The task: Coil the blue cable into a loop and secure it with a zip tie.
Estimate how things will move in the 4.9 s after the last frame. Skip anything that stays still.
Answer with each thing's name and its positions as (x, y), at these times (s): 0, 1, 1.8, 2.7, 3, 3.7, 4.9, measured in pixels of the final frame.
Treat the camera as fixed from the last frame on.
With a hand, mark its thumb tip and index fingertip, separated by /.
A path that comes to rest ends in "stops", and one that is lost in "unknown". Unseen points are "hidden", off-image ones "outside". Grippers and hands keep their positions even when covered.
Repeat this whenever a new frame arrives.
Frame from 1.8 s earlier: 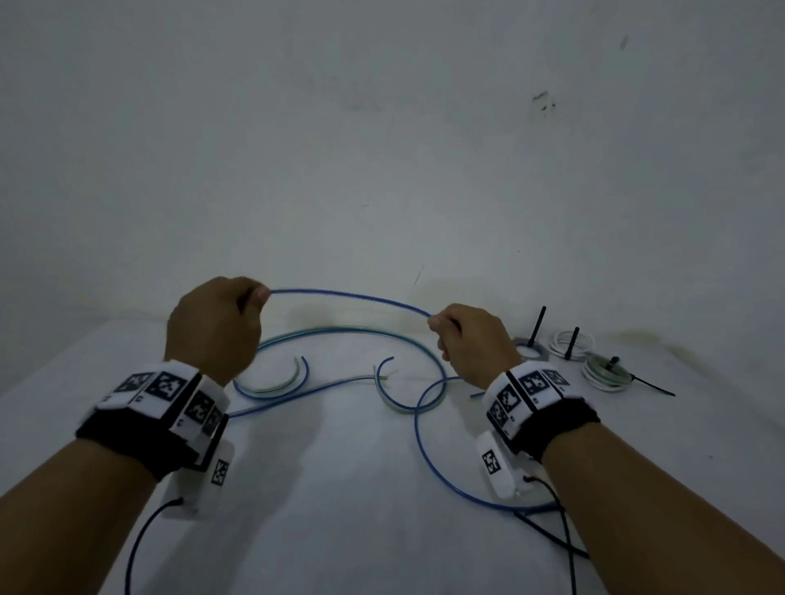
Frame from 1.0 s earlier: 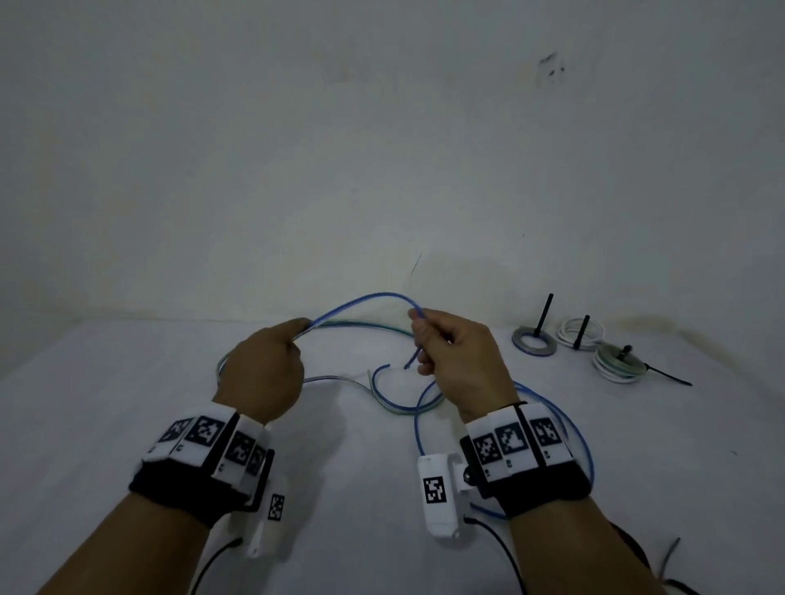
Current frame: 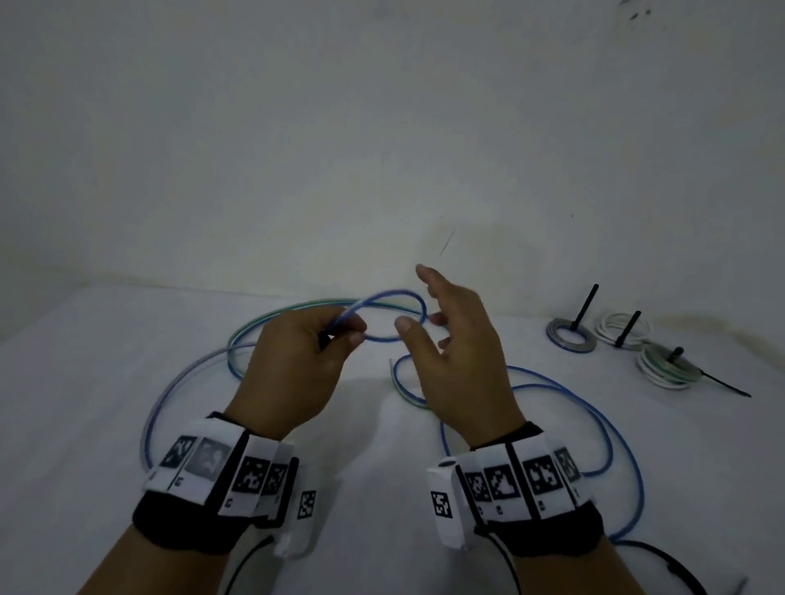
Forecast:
blue cable: (374, 307) (388, 352) (378, 344) (383, 343) (388, 361) (374, 337) (398, 326)
left hand: (359, 329)/(364, 330) (383, 345)/(396, 307) (375, 318)/(376, 298) (370, 323)/(379, 306) (385, 332)/(399, 317) (371, 306)/(382, 287) (381, 309)/(383, 290)
right hand: (401, 319)/(418, 266) (403, 321)/(385, 329) (396, 329)/(393, 318) (404, 326)/(398, 322) (399, 348)/(390, 344) (385, 340)/(377, 326) (422, 318)/(414, 305)

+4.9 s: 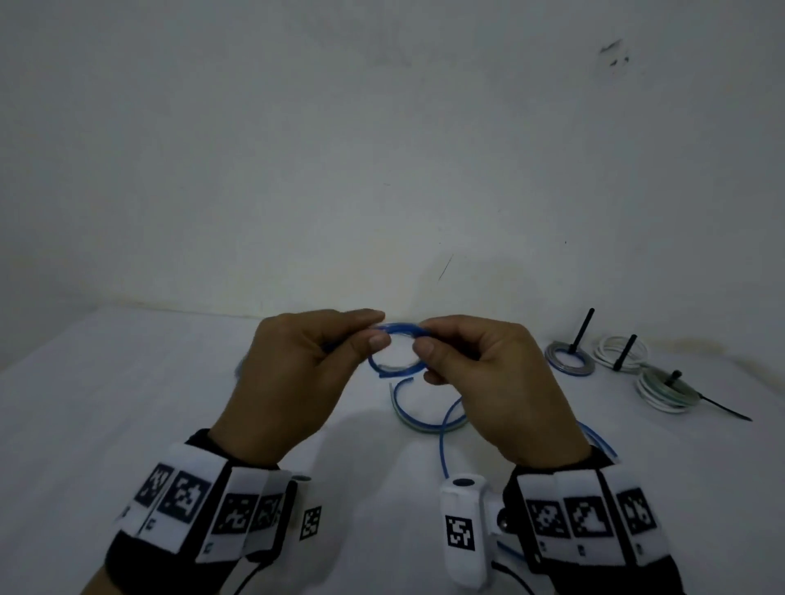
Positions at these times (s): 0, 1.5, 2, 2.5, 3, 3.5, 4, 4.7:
blue cable: (397, 350) (392, 370) (384, 347) (410, 340) (392, 363) (395, 340) (414, 344) (403, 365)
left hand: (381, 334)/(384, 315) (393, 355)/(401, 343) (367, 329)/(371, 325) (376, 334)/(385, 308) (380, 345)/(387, 336) (372, 324)/(386, 326) (375, 333)/(387, 316) (394, 356)/(401, 324)
right hand: (421, 342)/(413, 329) (406, 355)/(391, 328) (407, 348)/(402, 329) (429, 334)/(426, 316) (409, 346)/(400, 322) (422, 340)/(408, 331) (444, 326)/(431, 321) (419, 340)/(406, 320)

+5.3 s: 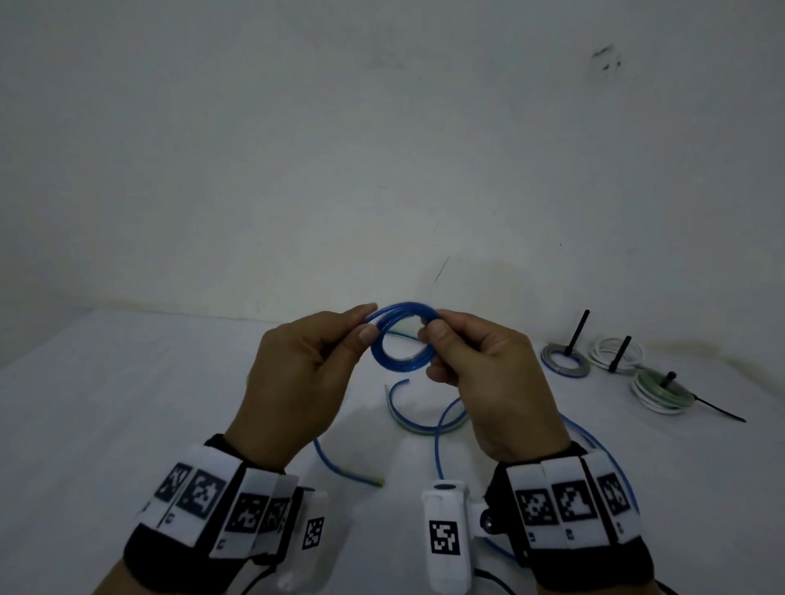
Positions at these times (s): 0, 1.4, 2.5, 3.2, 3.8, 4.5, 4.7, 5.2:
blue cable: (405, 336) (397, 359) (400, 333) (385, 355) (391, 360) (430, 388) (478, 441) (540, 539)
left hand: (368, 330)/(377, 307) (375, 332)/(382, 309) (367, 332)/(377, 316) (359, 322)/(362, 330) (366, 350)/(376, 307) (398, 353)/(417, 350) (452, 395)/(465, 410) (519, 484)/(528, 495)
right hand: (433, 322)/(423, 310) (415, 343)/(403, 325) (427, 327)/(421, 312) (414, 340)/(403, 332) (420, 341)/(411, 326) (464, 371)/(449, 381) (522, 433)/(510, 445) (658, 579)/(657, 571)

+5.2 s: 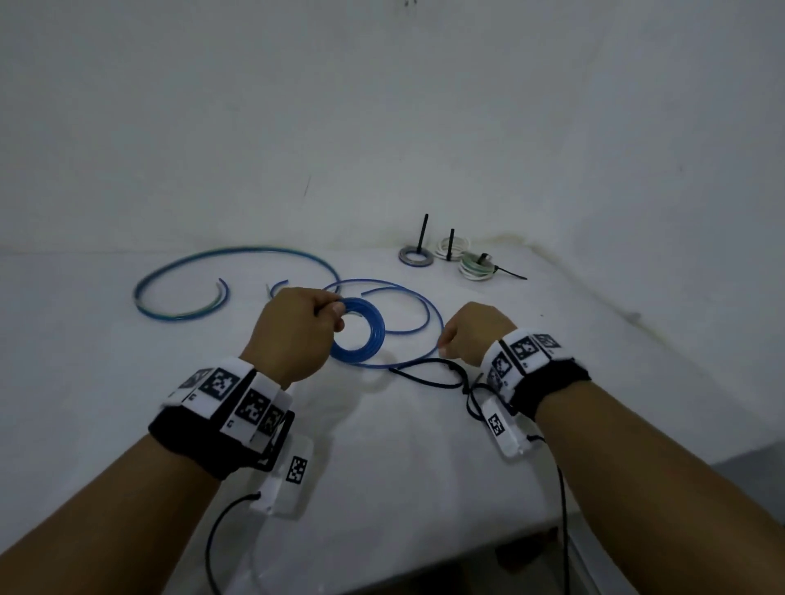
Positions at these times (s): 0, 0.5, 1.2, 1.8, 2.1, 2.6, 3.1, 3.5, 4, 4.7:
blue cable: (355, 329) (346, 330) (309, 337) (313, 327) (311, 329) (312, 326) (278, 302) (276, 314) (290, 318) (291, 323)
black zip tie: (432, 361) (425, 335) (324, 301) (322, 278) (290, 300) (285, 301) (245, 283) (235, 248) (250, 261) (263, 267)
left hand: (337, 297)/(348, 307) (329, 297)/(341, 303) (298, 306)/(315, 308) (297, 294)/(316, 298) (300, 295)/(314, 308) (300, 292)/(313, 287) (259, 271)/(260, 250) (265, 280)/(274, 248) (271, 285)/(285, 253) (263, 308)/(294, 283)
right hand: (439, 353)/(440, 351) (440, 342)/(444, 336) (337, 295)/(339, 311) (338, 249)/(332, 249) (304, 266)/(297, 269) (304, 268)/(290, 274) (294, 317)/(265, 302) (280, 285)/(259, 282) (292, 274)/(285, 274) (301, 275)/(295, 267)

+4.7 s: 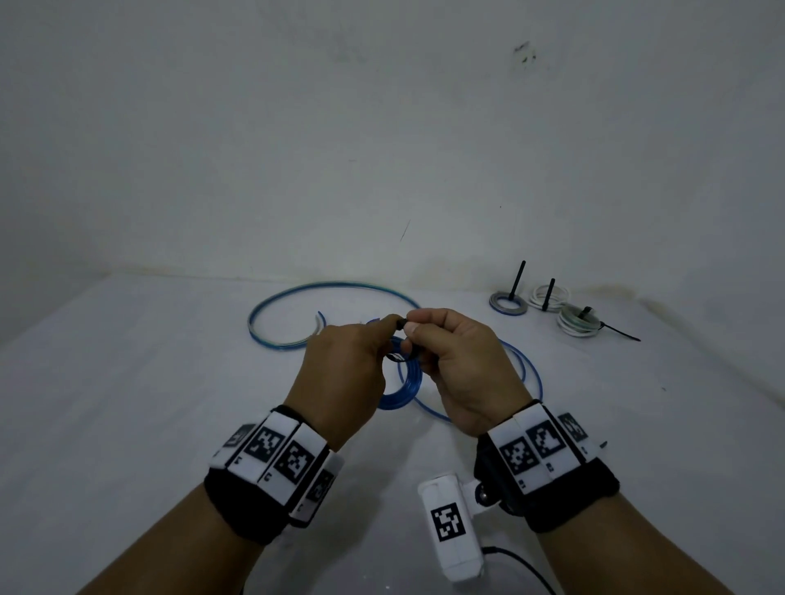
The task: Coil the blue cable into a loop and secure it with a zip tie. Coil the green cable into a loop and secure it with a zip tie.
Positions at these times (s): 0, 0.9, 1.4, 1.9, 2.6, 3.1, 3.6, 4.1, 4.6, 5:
blue cable: (394, 373) (406, 389) (405, 379) (402, 383) (389, 395) (398, 364) (414, 334) (521, 320) (514, 302) (510, 304)
black zip tie: (400, 334) (420, 337) (412, 331) (413, 328) (410, 330) (419, 316) (416, 288) (536, 302) (527, 285) (532, 284)
left hand: (368, 355)/(401, 333) (381, 363)/(414, 352) (392, 341)/(419, 324) (395, 344)/(413, 345) (406, 345)/(407, 358) (397, 331)/(405, 318) (405, 308)/(396, 312) (460, 335)/(449, 338) (472, 351)/(467, 325) (476, 343)/(467, 319)
right hand: (410, 327)/(405, 318) (433, 303)/(429, 302) (409, 334)/(407, 332) (408, 328)/(405, 327) (412, 313)/(413, 312) (423, 298)/(425, 296) (416, 367)/(409, 339) (522, 332)/(521, 334) (524, 310)/(518, 311) (521, 310)/(518, 314)

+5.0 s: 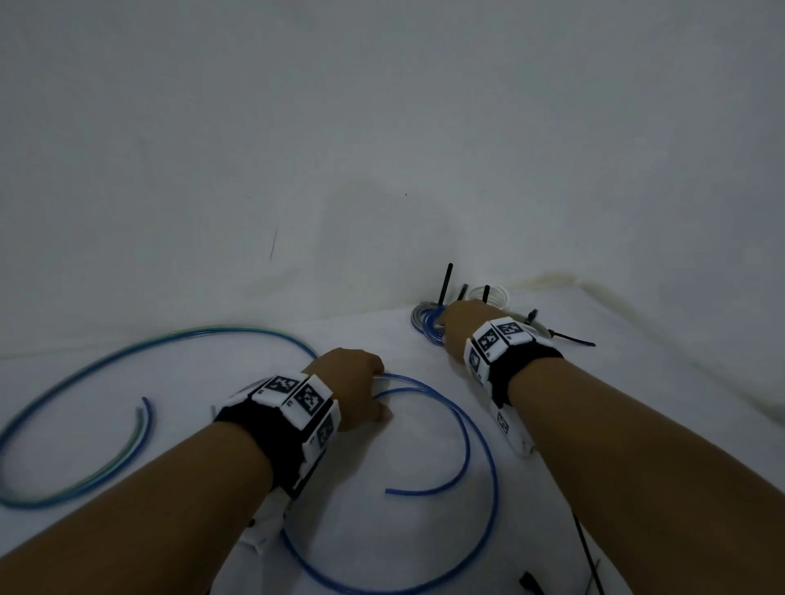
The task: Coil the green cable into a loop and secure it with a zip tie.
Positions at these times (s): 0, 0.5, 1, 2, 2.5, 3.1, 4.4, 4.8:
green cable: (202, 330) (202, 330) (202, 330) (173, 308) (186, 251) (116, 319) (176, 359) (189, 412)
left hand: (395, 407)/(382, 364) (194, 393)/(189, 376) (5, 433)/outside outside outside outside (13, 476)/(16, 449) (7, 505)/outside
right hand: (453, 332)/(450, 335) (289, 356)/(301, 363) (246, 374)/(261, 376) (275, 294)/(278, 302) (96, 260)/(89, 260) (161, 343)/(174, 342) (76, 438)/(77, 418) (55, 515)/(46, 450)

